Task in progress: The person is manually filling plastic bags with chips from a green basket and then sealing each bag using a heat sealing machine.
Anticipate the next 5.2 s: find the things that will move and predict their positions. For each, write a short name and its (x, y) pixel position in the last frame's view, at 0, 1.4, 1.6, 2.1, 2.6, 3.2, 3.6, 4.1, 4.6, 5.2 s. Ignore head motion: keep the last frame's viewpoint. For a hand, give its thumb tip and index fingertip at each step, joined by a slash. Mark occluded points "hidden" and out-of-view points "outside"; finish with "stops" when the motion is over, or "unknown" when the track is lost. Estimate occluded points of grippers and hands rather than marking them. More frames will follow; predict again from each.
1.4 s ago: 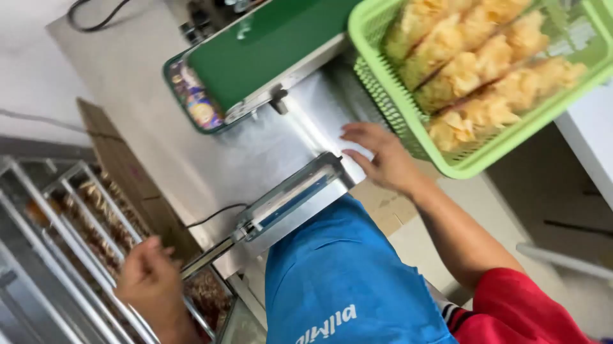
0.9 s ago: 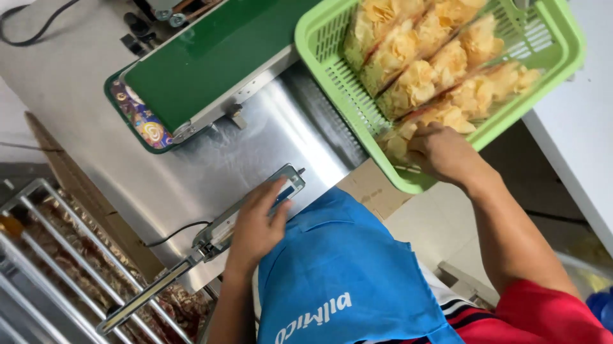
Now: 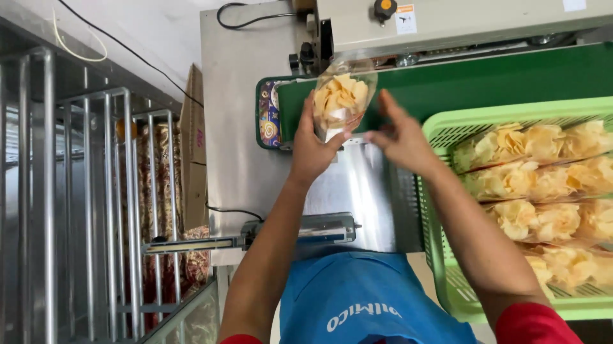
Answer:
clear bag of chips with orange label: (341, 100) (338, 99) (339, 92) (334, 98) (331, 95) (334, 101) (337, 102) (343, 97) (346, 105) (351, 117)
left hand: (354, 132)/(313, 90) (345, 126)/(314, 89) (342, 119)/(321, 90) (328, 120)/(324, 103) (324, 116)/(310, 96) (333, 117)/(322, 102) (331, 113)/(327, 101) (346, 115)/(343, 110) (341, 117)/(342, 119) (338, 126)/(333, 106)
right hand: (370, 136)/(384, 91) (336, 130)/(370, 80) (341, 127)/(363, 77) (355, 93)/(371, 30) (346, 120)/(359, 84) (349, 106)/(346, 101) (347, 103)/(350, 98) (351, 113)/(355, 106) (359, 117)/(362, 112) (364, 114)/(366, 107)

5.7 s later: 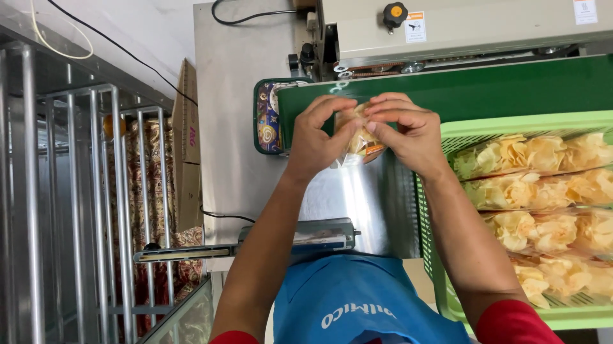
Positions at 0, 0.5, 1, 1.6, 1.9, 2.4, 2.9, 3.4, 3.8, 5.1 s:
clear bag of chips with orange label: (358, 136) (358, 133) (361, 133) (362, 130) (362, 133) (359, 132) (359, 130) (358, 131) (357, 135) (299, 198)
left hand: (360, 121)/(356, 106) (353, 116)/(336, 88) (354, 115)/(346, 98) (352, 107)/(340, 103) (364, 122)/(350, 120) (357, 121)/(352, 116) (352, 115)/(352, 102) (349, 115)/(349, 111) (344, 112)/(347, 111) (291, 217)/(288, 218)
right hand: (365, 127)/(370, 119) (368, 119)/(373, 112) (371, 126)/(374, 118) (370, 112)/(375, 106) (369, 116)/(374, 108) (366, 121)/(382, 88) (369, 114)/(371, 100) (374, 110)/(373, 107) (377, 111)/(373, 107) (312, 218)/(312, 221)

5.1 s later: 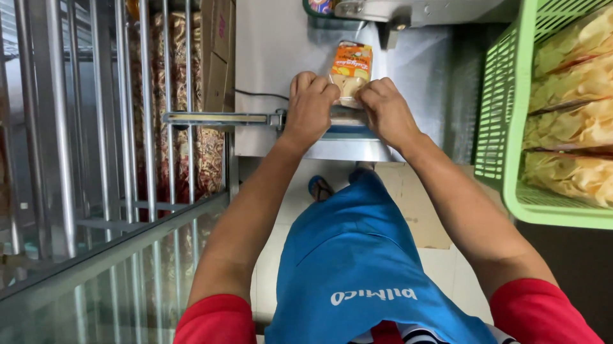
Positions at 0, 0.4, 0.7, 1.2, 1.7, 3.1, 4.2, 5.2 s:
clear bag of chips with orange label: (350, 73) (324, 73) (321, 75) (319, 83) (320, 82) (325, 65) (317, 73) (320, 74)
blue-gray heat sealer lever arm: (218, 118) (218, 118) (218, 118) (218, 118) (218, 118) (218, 118) (332, 117) (338, 115)
left hand: (336, 96)/(333, 99) (316, 108)/(313, 113) (311, 118)/(311, 119) (309, 132)/(309, 132) (311, 146)/(310, 130) (328, 156)/(326, 127) (322, 158)/(329, 127) (321, 161)/(327, 130)
right hand: (361, 100)/(359, 103) (339, 113)/(334, 115) (335, 120)/(328, 120) (334, 132)/(329, 129) (330, 134)/(328, 130) (251, 107)/(237, 82) (358, 107)/(393, 114) (369, 101)/(392, 118)

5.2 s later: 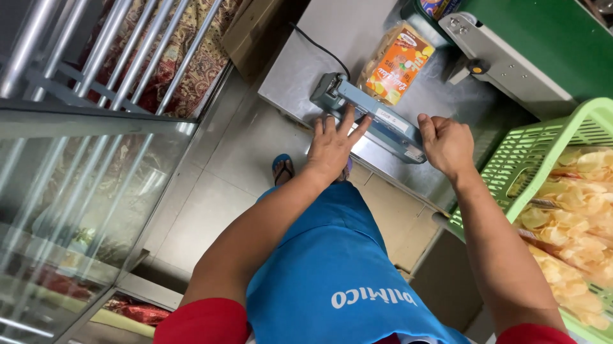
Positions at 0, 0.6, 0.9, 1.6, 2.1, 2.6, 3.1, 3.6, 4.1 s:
clear bag of chips with orange label: (396, 65) (395, 65) (395, 65) (395, 65) (367, 80) (399, 67) stops
blue-gray heat sealer lever arm: (380, 112) (377, 116) (376, 115) (383, 117) (346, 34) (277, 45) stops
left hand: (343, 145)/(369, 120) (343, 142)/(368, 119) (344, 141)/(368, 119) (343, 143)/(368, 119) (339, 141)/(370, 114) (340, 148)/(352, 137) (398, 75)/(382, 18) (410, 79)/(384, 32) (410, 79)/(391, 55)
right hand: (422, 116)/(428, 141) (425, 117)/(428, 141) (425, 117)/(429, 140) (442, 116)/(435, 133) (428, 23)/outside (317, 80)/(319, 64) (374, 124)/(381, 115) (380, 124)/(381, 115) (389, 123)/(384, 114)

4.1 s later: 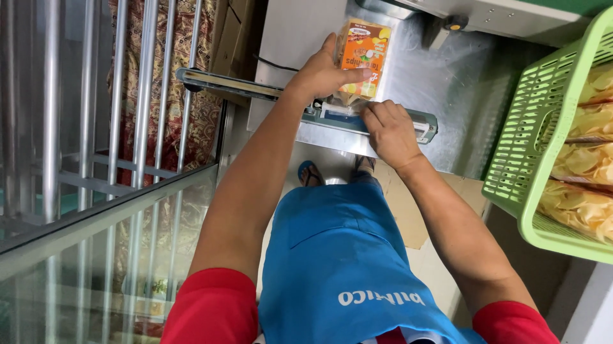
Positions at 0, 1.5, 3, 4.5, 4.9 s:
clear bag of chips with orange label: (363, 60) (366, 58) outside hidden hidden
left hand: (370, 73)/(348, 52) (378, 71)/(329, 26) outside outside (470, 102)/(484, 76)
right hand: (372, 116)/(363, 110) (346, 106)/(347, 115) (451, 50)/(457, 43) outside outside

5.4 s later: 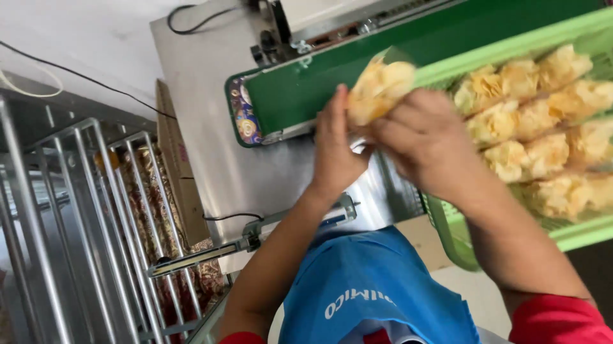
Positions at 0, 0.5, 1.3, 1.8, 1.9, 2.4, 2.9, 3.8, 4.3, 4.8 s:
clear bag of chips with orange label: (379, 90) (297, 81) (292, 80) (313, 77) (311, 79) (300, 88) (308, 103) (297, 77) (294, 85) (291, 87)
left hand: (371, 139)/(341, 89) (321, 113)/(267, 57) (326, 118)/(278, 79) (323, 108)/(267, 77) (325, 111)/(273, 76) (319, 117)/(269, 81) (329, 130)/(280, 71) (307, 104)/(268, 78) (300, 99)/(280, 78) (301, 101)/(268, 83)
right hand: (365, 135)/(367, 133) (310, 107)/(307, 47) (314, 121)/(320, 57) (312, 116)/(327, 58) (308, 119)/(320, 62) (314, 121)/(312, 81) (335, 91)/(323, 22) (317, 103)/(317, 65) (311, 95)/(308, 75) (310, 96)/(308, 88)

